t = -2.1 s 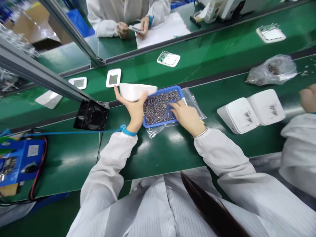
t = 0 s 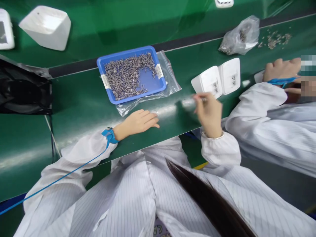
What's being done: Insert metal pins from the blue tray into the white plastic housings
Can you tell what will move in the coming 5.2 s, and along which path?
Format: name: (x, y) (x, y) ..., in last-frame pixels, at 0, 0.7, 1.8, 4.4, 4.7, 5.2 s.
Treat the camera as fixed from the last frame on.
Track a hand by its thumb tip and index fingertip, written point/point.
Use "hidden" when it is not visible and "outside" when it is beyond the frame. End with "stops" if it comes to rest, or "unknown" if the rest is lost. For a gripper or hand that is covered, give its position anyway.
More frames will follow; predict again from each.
white plastic housing: (208, 82) (164, 116) (162, 119) (157, 126) (156, 126) (160, 122)
yellow-handled pressing tool: hidden hidden hidden hidden (151, 120) (155, 126)
left hand: (159, 129)/(157, 121) (160, 130)/(159, 110) (160, 129)/(163, 111) (159, 125)/(164, 112) (158, 124)/(165, 111) (159, 125)/(162, 112)
right hand: (195, 99)/(193, 100) (160, 123)/(160, 121) (158, 122)/(157, 120) unknown

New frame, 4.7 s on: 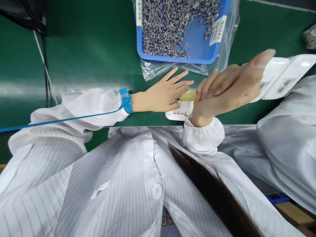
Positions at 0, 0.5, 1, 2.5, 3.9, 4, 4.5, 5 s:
white plastic housing: (184, 106) (194, 104) (221, 104) hidden hidden hidden hidden hidden
white plastic housing: (267, 78) (267, 78) (267, 78) (267, 78) (267, 78) (267, 78) (205, 99) (203, 99)
yellow-handled pressing tool: (192, 96) (184, 106) hidden (223, 54) hidden hidden hidden hidden
left hand: (181, 105)/(196, 92) (182, 106)/(190, 93) (192, 124)/(211, 93) (182, 83)/(198, 68) (189, 93)/(189, 92) (187, 94)/(194, 86) (186, 118)/(202, 83) (189, 108)/(198, 88)
right hand: (278, 52)/(223, 94) (181, 115)/(179, 123) (240, 36)/(222, 67) (197, 11)/(190, 23) (190, 94)/(187, 92) (205, 90)/(200, 89) (203, 106)/(199, 105) (186, 103)/(184, 107)

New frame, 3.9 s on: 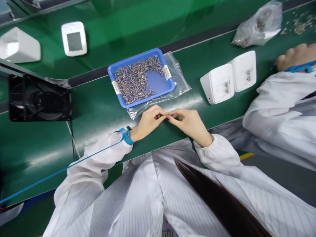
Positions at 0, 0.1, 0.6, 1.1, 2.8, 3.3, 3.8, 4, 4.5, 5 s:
white plastic housing: (218, 84) (218, 84) (183, 115) (181, 116) (174, 127) (177, 123) (184, 124) (183, 130) (70, 36) (57, 39)
left hand: (168, 116)/(168, 115) (168, 117)/(169, 110) (177, 134)/(175, 106) (174, 126)/(175, 109) (170, 125)/(182, 109) (174, 131)/(181, 110) (188, 138)/(193, 111) (185, 144)/(197, 121) (94, 43)/(53, 26) (159, 126)/(168, 119)
right hand: (168, 117)/(167, 116) (178, 110)/(176, 109) (182, 121)/(181, 121) (170, 123)/(172, 125) (173, 115)/(164, 124) unknown

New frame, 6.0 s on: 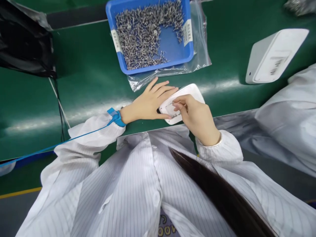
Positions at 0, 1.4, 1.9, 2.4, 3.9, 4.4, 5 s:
white plastic housing: (182, 103) (180, 105) (176, 107) (179, 104) (176, 106) stops
yellow-handled pressing tool: hidden hidden hidden (177, 99) (175, 95) (165, 95) (176, 98)
left hand: (172, 121)/(180, 90) (171, 103)/(182, 89) (172, 105)/(182, 87) (175, 106)/(181, 85) (170, 104)/(180, 87) (173, 108)/(181, 87) (172, 104)/(180, 89)

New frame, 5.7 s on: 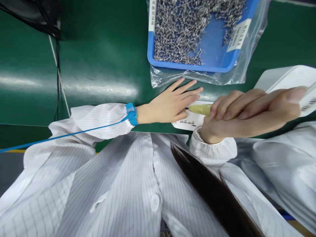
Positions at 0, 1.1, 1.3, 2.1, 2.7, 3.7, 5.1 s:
white plastic housing: (194, 116) (207, 116) (214, 124) outside hidden hidden hidden
white plastic housing: (285, 79) (285, 79) (285, 79) (285, 79) (285, 79) (241, 105) (194, 112)
yellow-handled pressing tool: (203, 109) (196, 118) (233, 129) (216, 108) (210, 106) hidden (201, 126)
left hand: (187, 112)/(204, 99) (188, 113)/(199, 95) (194, 115)/(213, 93) outside (211, 18)/(211, 15) (187, 110)/(190, 107) (184, 122)/(183, 117)
right hand: (300, 93)/(235, 117) (212, 145)/(198, 145) (233, 128)/(214, 136) (178, 112)/(183, 118) (173, 112)/(178, 117) (222, 114)/(219, 111) (186, 119)/(186, 117)

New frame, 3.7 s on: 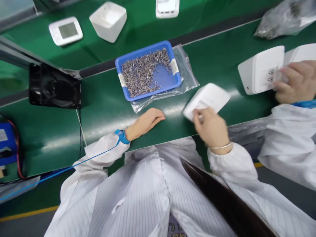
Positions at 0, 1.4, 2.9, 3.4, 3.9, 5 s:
white plastic housing: (206, 102) (170, 119) stops
small metal pin: hidden hidden (168, 126) (165, 127) (168, 121) (165, 118)
left hand: (163, 119)/(164, 117) (163, 128)/(165, 125) (166, 127)/(167, 126) (157, 131)/(165, 130) (163, 124)/(166, 124) (163, 122)/(166, 123)
right hand: (194, 113)/(194, 111) (165, 126)/(166, 125) (170, 127)/(171, 125) (168, 127)/(170, 129) (172, 125)/(171, 123) (172, 121)/(166, 121)

